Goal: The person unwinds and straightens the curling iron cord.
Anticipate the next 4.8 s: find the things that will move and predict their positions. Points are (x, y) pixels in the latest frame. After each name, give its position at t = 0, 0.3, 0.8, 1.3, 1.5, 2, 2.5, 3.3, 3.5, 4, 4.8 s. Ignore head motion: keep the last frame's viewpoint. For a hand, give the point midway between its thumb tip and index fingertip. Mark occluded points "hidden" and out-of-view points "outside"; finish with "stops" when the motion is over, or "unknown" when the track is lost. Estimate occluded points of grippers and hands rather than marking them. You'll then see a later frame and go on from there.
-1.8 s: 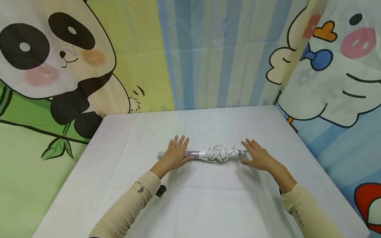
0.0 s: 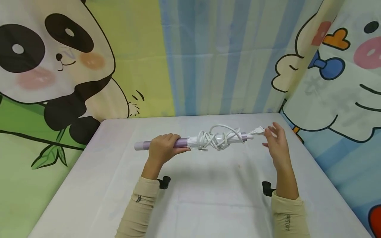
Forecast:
purple and white curling iron with cord: (196, 141) (197, 143) (197, 143) (197, 143) (198, 143) (196, 143) (194, 142) (191, 141) (190, 141) (187, 139) (185, 139)
left hand: (182, 145) (183, 147) (184, 147) (184, 147) (184, 147) (183, 147) (180, 146) (179, 145) (178, 145) (175, 144) (173, 144)

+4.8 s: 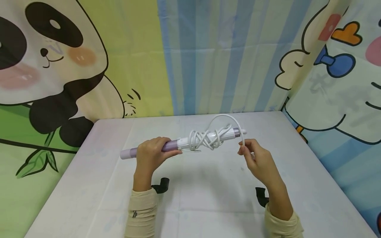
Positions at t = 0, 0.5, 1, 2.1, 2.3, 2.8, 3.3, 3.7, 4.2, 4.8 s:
purple and white curling iron with cord: (186, 143) (186, 143) (187, 142) (205, 150) (200, 147) (186, 144) (188, 149) (190, 151) (181, 137) (183, 139)
left hand: (173, 149) (173, 149) (174, 148) (189, 154) (186, 152) (176, 150) (177, 153) (178, 153) (168, 144) (172, 144)
right hand: (240, 148) (249, 157) (247, 161) (212, 156) (216, 151) (226, 154) (246, 145) (252, 143) (245, 150) (247, 143)

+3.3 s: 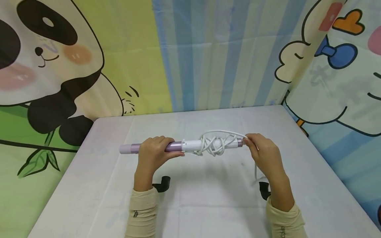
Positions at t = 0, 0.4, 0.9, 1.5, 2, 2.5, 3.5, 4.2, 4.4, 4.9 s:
purple and white curling iron with cord: (186, 146) (189, 148) (179, 134) (181, 136) (189, 138) (197, 141) (186, 141) (187, 145) (188, 147) (179, 137)
left hand: (176, 150) (176, 151) (166, 142) (170, 141) (178, 144) (184, 146) (176, 145) (177, 149) (176, 149) (168, 142)
right hand: (244, 141) (251, 138) (244, 146) (246, 138) (232, 144) (210, 147) (225, 152) (250, 139) (253, 138) (249, 152)

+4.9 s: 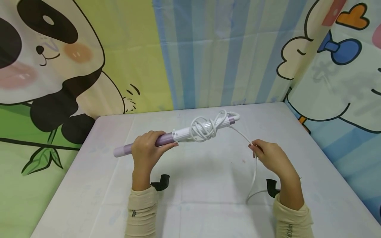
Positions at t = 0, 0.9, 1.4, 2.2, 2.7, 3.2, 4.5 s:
purple and white curling iron with cord: (180, 135) (174, 134) (182, 144) (182, 141) (194, 150) (180, 132) (184, 133)
left hand: (169, 140) (166, 139) (173, 147) (168, 148) (175, 153) (167, 141) (173, 140)
right hand: (250, 150) (238, 173) (253, 143) (285, 129) (272, 134) (272, 136) (227, 143)

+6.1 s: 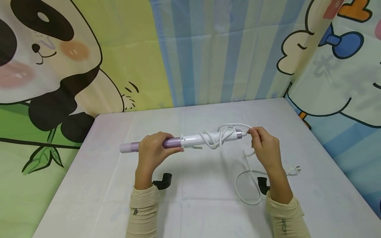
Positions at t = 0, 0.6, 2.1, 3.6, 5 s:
purple and white curling iron with cord: (186, 141) (183, 140) (182, 145) (181, 139) (182, 134)
left hand: (175, 146) (172, 145) (173, 149) (167, 145) (172, 139)
right hand: (250, 132) (251, 135) (263, 130) (269, 128) (210, 150)

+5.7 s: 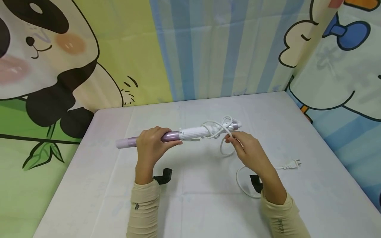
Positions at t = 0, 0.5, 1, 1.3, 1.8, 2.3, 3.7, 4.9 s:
purple and white curling iron with cord: (182, 135) (187, 138) (188, 141) (183, 135) (175, 134) (177, 138) (182, 124) (184, 138)
right hand: (227, 140) (251, 126) (250, 127) (244, 134) (245, 137) (266, 123) (231, 128) (242, 133)

